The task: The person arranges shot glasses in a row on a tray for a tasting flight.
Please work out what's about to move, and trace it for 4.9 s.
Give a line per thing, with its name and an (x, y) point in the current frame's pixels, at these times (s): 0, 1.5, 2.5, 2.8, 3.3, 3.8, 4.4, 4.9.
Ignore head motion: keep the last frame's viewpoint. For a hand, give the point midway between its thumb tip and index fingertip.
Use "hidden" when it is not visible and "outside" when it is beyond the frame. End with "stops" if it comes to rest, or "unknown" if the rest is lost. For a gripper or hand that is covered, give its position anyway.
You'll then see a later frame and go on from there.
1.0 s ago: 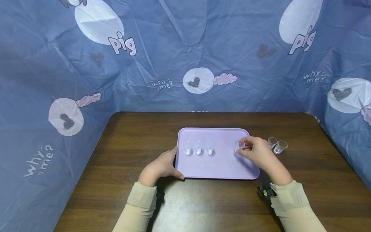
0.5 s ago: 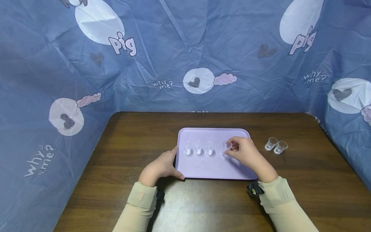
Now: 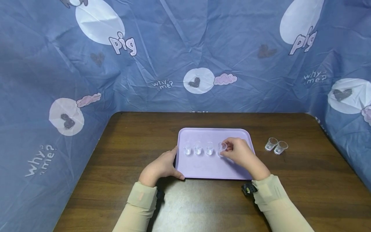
right hand: (218, 148) (233, 140) (258, 138) (263, 140) (271, 140) (278, 141) (276, 143) (274, 146)

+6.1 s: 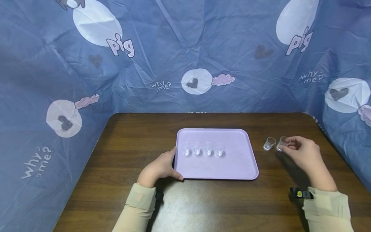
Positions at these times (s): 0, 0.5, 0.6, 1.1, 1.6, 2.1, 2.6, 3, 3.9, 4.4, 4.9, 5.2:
clear shot glass: (282, 144) (275, 141) (272, 141) (253, 144) (236, 148) (232, 149) stops
right hand: (275, 143) (269, 141) (265, 141) (247, 143) (232, 147) (229, 148) (228, 148) (233, 147) (257, 138) (267, 136) (266, 140) (263, 142)

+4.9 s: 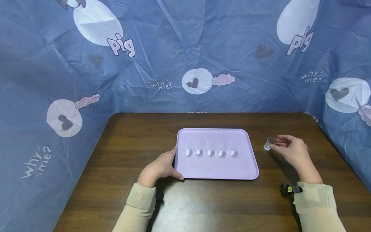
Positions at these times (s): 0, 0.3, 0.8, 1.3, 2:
clear shot glass: (270, 144) (269, 144) (269, 144) (269, 144) (255, 145)
right hand: (267, 140) (264, 142) (262, 143) (262, 143) (250, 144)

